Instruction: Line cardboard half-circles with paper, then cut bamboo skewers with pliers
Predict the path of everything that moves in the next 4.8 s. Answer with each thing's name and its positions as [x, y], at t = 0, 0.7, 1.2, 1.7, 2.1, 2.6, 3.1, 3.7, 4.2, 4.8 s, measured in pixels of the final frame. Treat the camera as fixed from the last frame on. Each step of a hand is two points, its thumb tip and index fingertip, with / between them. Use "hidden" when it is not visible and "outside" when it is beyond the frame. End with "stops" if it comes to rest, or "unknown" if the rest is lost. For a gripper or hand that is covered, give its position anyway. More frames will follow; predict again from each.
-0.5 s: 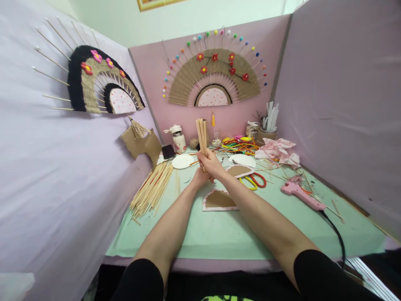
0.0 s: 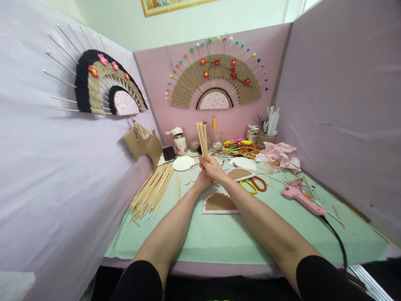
bundle of bamboo skewers: [204, 150] [206, 149] [221, 144] [217, 151] [211, 152] stops
right hand: [198, 156]/[204, 165] [201, 155]/[205, 164] [213, 146]/[216, 156] [216, 157]/[215, 160] [216, 161]/[217, 164] [215, 161]/[217, 165] [217, 164]/[217, 160] [215, 159]/[218, 161] stops

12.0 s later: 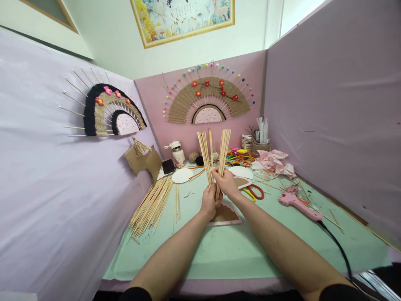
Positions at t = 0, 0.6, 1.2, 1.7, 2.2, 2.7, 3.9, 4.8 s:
bundle of bamboo skewers: [218, 164] [218, 164] [218, 164] [219, 165] [220, 165] [221, 166] [222, 166] [232, 162]
single bamboo skewer: hidden hidden hidden hidden hidden hidden [206, 159] [171, 154]
left hand: [215, 181]/[217, 189] [214, 181]/[217, 190] [214, 181]/[217, 190] [215, 181]/[219, 191] [215, 182]/[220, 191] [215, 182]/[221, 191] [215, 182]/[222, 193] [179, 172]/[182, 175]
right hand: [212, 170]/[213, 174] [212, 170]/[213, 172] [213, 169]/[213, 173] [211, 170]/[212, 173] [214, 170]/[214, 173] [211, 170]/[213, 175] [212, 169]/[212, 175] [222, 161]/[222, 170]

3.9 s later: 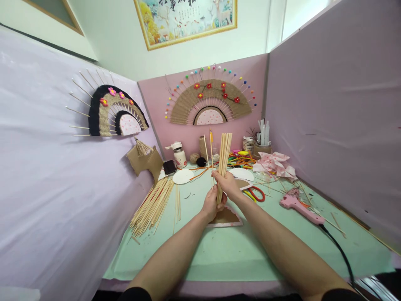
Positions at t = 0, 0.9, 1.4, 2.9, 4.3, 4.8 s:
bundle of bamboo skewers: [223, 167] [233, 164] [228, 168] [221, 166] [243, 157] [265, 157]
single bamboo skewer: [207, 161] [173, 155] [155, 180] hidden hidden hidden
left hand: [216, 184]/[222, 194] [180, 172]/[183, 176] [160, 186]/[156, 187] [225, 194]/[224, 194] [223, 193]/[224, 188] [230, 202]/[225, 187]
right hand: [213, 171]/[213, 176] [223, 163]/[223, 171] [220, 164]/[222, 172] [211, 173]/[213, 179] [232, 157]/[235, 172] [256, 150]/[258, 165]

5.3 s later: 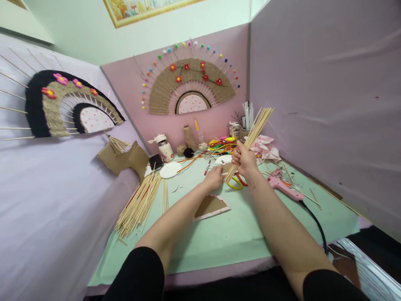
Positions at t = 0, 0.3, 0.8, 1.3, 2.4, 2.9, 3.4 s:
bundle of bamboo skewers: [248, 144] [248, 145] [239, 153] [208, 161] [197, 159] [207, 176] [206, 183]
paper-edged cardboard half-circle: [212, 207] [213, 205] [192, 171] [188, 171] stops
left hand: [228, 175]/[226, 165] [214, 227]/[215, 193] [194, 177]/[190, 162] [216, 189]/[215, 182] [186, 176]/[189, 170] [186, 187]/[186, 188] [189, 190]/[189, 192]
right hand: [236, 139]/[242, 152] [236, 139]/[241, 152] [231, 141]/[236, 155] [199, 166]/[208, 179] [228, 165]/[233, 161] [234, 170]/[235, 165] [235, 168]/[236, 163]

